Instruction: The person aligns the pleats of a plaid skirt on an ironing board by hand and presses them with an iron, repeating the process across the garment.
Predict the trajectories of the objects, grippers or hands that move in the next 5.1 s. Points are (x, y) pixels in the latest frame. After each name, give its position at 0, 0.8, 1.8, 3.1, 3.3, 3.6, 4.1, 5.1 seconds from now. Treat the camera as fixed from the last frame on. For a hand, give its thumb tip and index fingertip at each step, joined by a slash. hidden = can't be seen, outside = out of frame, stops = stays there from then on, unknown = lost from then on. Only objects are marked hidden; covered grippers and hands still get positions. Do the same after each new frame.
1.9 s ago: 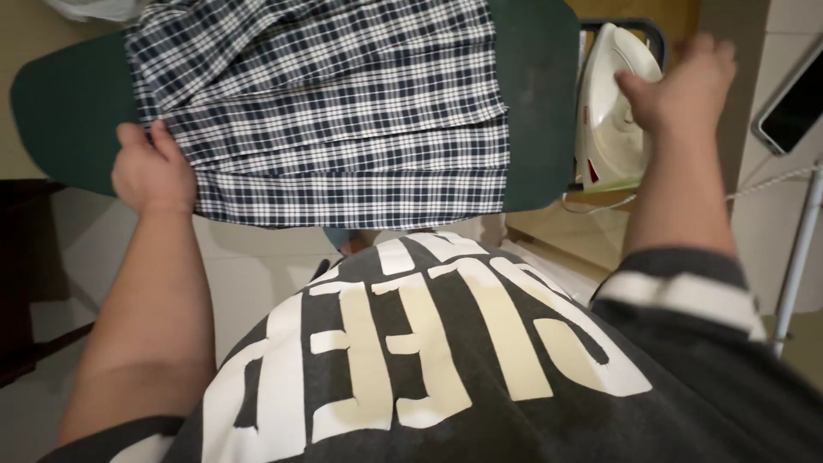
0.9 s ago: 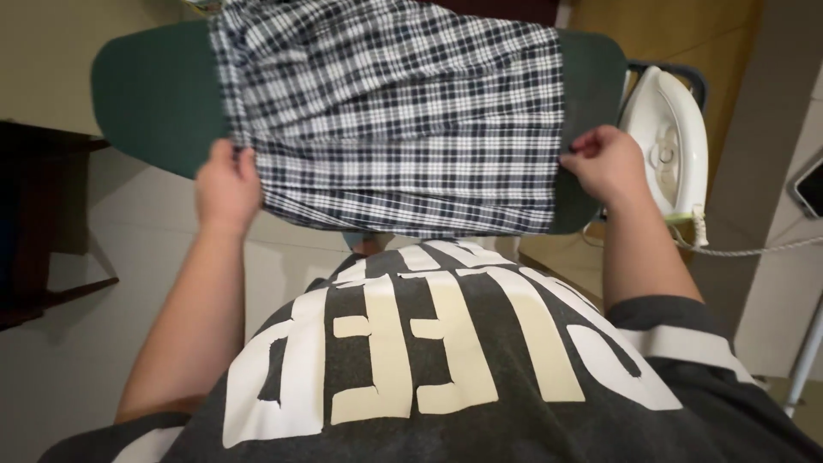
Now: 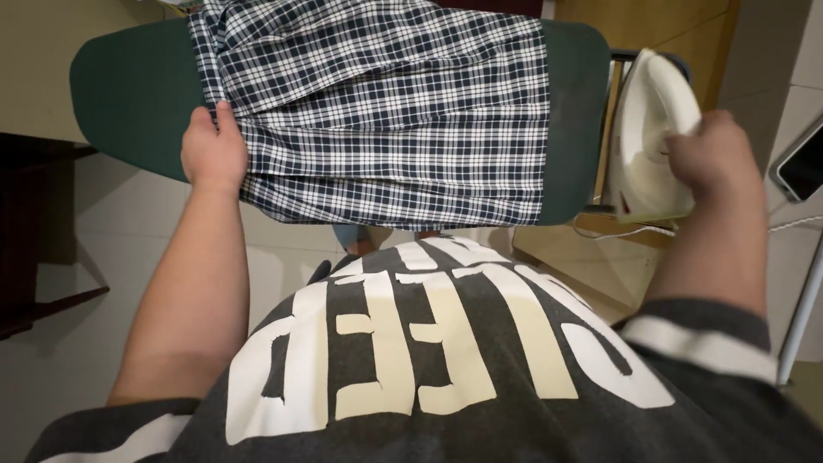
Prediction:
navy and white plaid skirt: (379, 113) (383, 112) (382, 108) (392, 109) (393, 108) (395, 105) (402, 110) (401, 118)
white corded clothes iron: (653, 139) (483, 147) (596, 149) (709, 131) stops
left hand: (223, 101)/(218, 124) (219, 106)/(219, 127) (225, 103)/(221, 121) (332, 134)/(335, 125) (335, 134)/(334, 133) (334, 132)/(331, 133) (324, 143)/(316, 152) (288, 131)/(267, 128)
right hand: (666, 140)/(697, 125) (444, 130)/(476, 145) (566, 108)/(585, 128) (551, 120)/(548, 108) (551, 118)/(550, 110) (550, 109)/(552, 108) (569, 143)/(567, 143) (559, 131)/(562, 127)

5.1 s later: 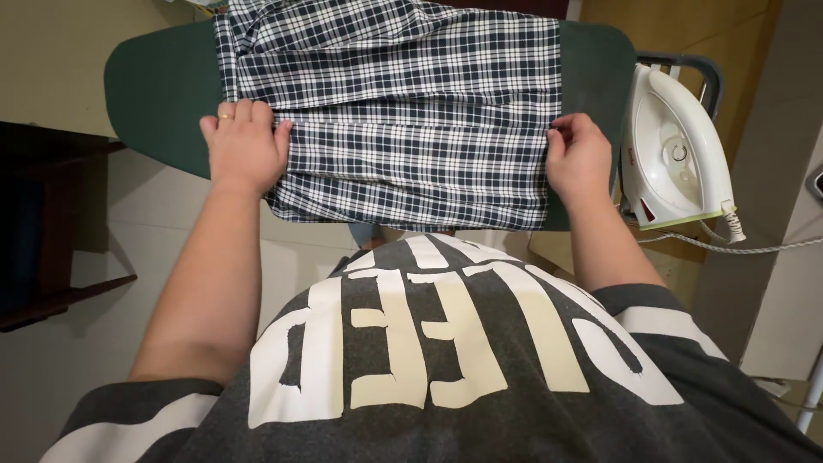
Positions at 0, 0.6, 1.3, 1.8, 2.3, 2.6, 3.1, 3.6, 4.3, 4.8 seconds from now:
navy and white plaid skirt: (396, 113) (390, 105) (369, 102) (360, 101) (356, 101) (351, 100) (352, 103) (372, 105) (377, 101) (380, 102)
white corded clothes iron: (676, 148) (676, 148) (676, 148) (676, 148) (652, 112) (590, 133) (558, 125) (545, 121) (506, 115) (493, 120)
left hand: (285, 123)/(265, 120) (479, 192)/(483, 135) (492, 190)/(495, 130) (492, 186)/(498, 131) (491, 182)/(496, 131) (490, 181)/(494, 129) (327, 100)/(327, 98) (211, 79)/(195, 98) (202, 94)/(197, 105) (206, 92)/(202, 103)
right hand: (554, 132)/(558, 127) (559, 135)/(560, 119) (503, 163)/(516, 119) (628, 119)/(680, 73) (677, 115)/(714, 118) (597, 116)/(631, 128) (551, 119)/(590, 130) (542, 101)/(573, 125) (533, 100)/(562, 120) (535, 91)/(556, 112)

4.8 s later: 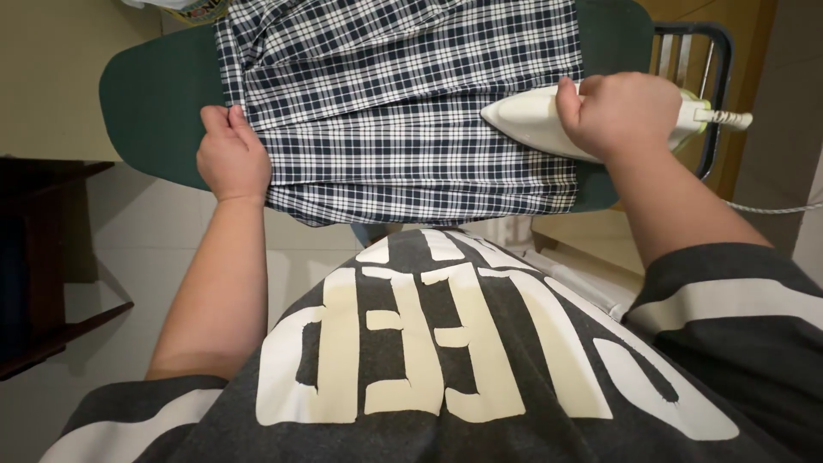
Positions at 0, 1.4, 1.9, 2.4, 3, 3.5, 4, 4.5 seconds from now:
navy and white plaid skirt: (406, 105) (414, 103) (414, 101) (414, 98) (421, 109) stops
white corded clothes iron: (592, 121) (565, 117) (528, 115) (502, 116) (568, 126) (544, 126) (603, 127) (598, 120)
left hand: (235, 108)/(231, 119) (247, 100)/(242, 120) (249, 99)/(245, 120) stops
right hand: (568, 84)/(589, 104) (538, 90)/(564, 101) (498, 88)/(526, 105) (472, 88)/(504, 104) (559, 90)/(585, 111) (522, 95)/(550, 107) (590, 91)/(614, 106) (575, 96)/(599, 106)

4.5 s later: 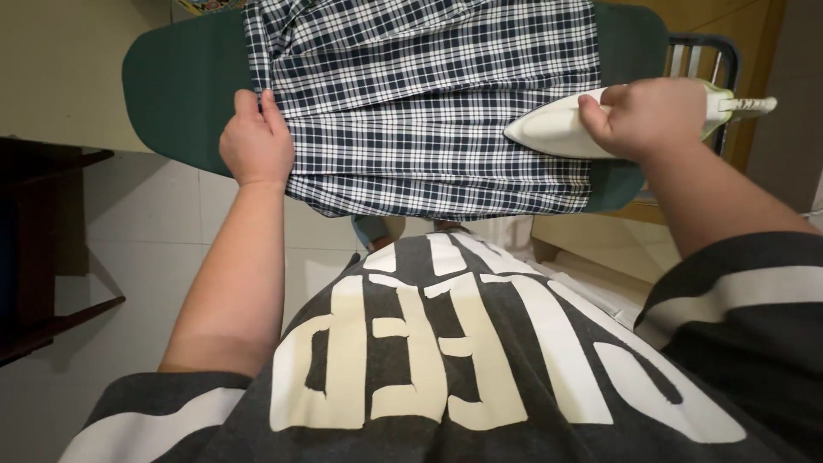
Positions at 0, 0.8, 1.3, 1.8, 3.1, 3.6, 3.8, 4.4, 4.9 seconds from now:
white corded clothes iron: (615, 122) (603, 124) (595, 123) (607, 127) (398, 128) (463, 135) (413, 130) (469, 128) (394, 127)
right hand: (590, 98)/(613, 109) (585, 90)/(602, 106) (589, 85)/(601, 103) (584, 105)/(603, 117) (360, 98)/(402, 116) (432, 102)/(471, 122) (376, 103)/(420, 123) (436, 94)/(473, 118) (346, 101)/(391, 125)

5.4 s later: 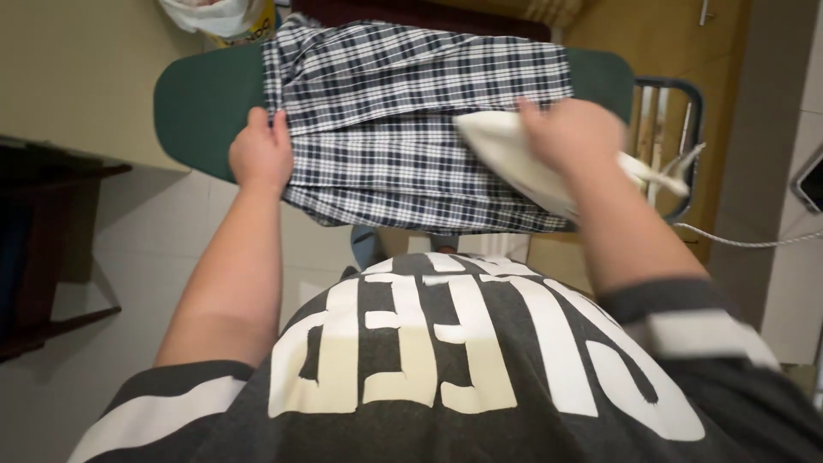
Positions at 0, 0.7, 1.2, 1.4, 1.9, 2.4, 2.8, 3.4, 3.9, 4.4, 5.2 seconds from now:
navy and white plaid skirt: (422, 126) (405, 131) (409, 135) (413, 138) (419, 138) (425, 137) (426, 139) (428, 140) (426, 139) (424, 141) (411, 136)
white corded clothes iron: (550, 157) (702, 170) (697, 164) stops
left hand: (281, 114)/(270, 130) (271, 123)/(250, 136) (269, 124)/(245, 123) (274, 136)/(256, 135) (279, 159)/(260, 153) (328, 169)/(316, 159) (314, 162)/(312, 158) (275, 159)/(254, 152) (271, 140)/(260, 143) (268, 144)/(256, 143) (502, 201)/(509, 162)
right hand: (523, 103)/(553, 135) (686, 147)/(713, 153) (604, 137)/(615, 128) (564, 134)/(580, 124) (580, 172)/(585, 171) (568, 142)/(575, 151) (580, 149)/(580, 150) (577, 145)/(583, 152) (572, 141)/(573, 143) (567, 149)/(579, 151) (558, 153)/(575, 149)

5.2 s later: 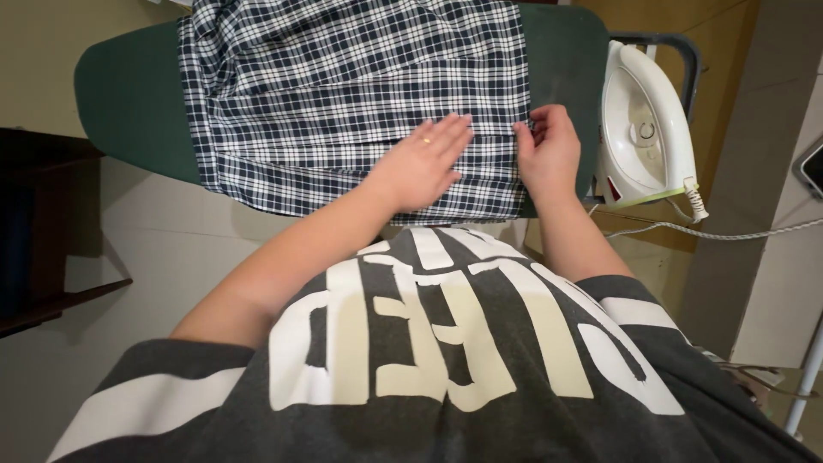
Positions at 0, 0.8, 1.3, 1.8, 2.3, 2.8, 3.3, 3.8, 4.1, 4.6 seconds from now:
navy and white plaid skirt: (360, 105) (326, 109) (321, 115) (324, 112) (337, 110) (360, 105) (362, 98) (366, 91) (368, 90) (374, 92)
white corded clothes iron: (646, 126) (646, 126) (623, 132) (568, 116) (565, 105) (546, 93) (537, 92) (538, 88) (542, 88) (545, 93)
left hand: (457, 175)/(464, 133) (484, 183)/(481, 127) (489, 184)/(489, 126) (490, 188)/(492, 131) (337, 135)/(334, 130) (191, 61)/(170, 81) (184, 73)/(175, 88) (185, 74)/(178, 89) (186, 72)/(177, 89) (196, 73)/(185, 88)
right hand: (517, 124)/(534, 119) (549, 124)/(559, 93) (642, 133)/(673, 118) (547, 109)/(576, 87) (542, 112)/(570, 86) (523, 68)/(550, 84) (532, 64)/(547, 86) (538, 65)/(551, 83) stops

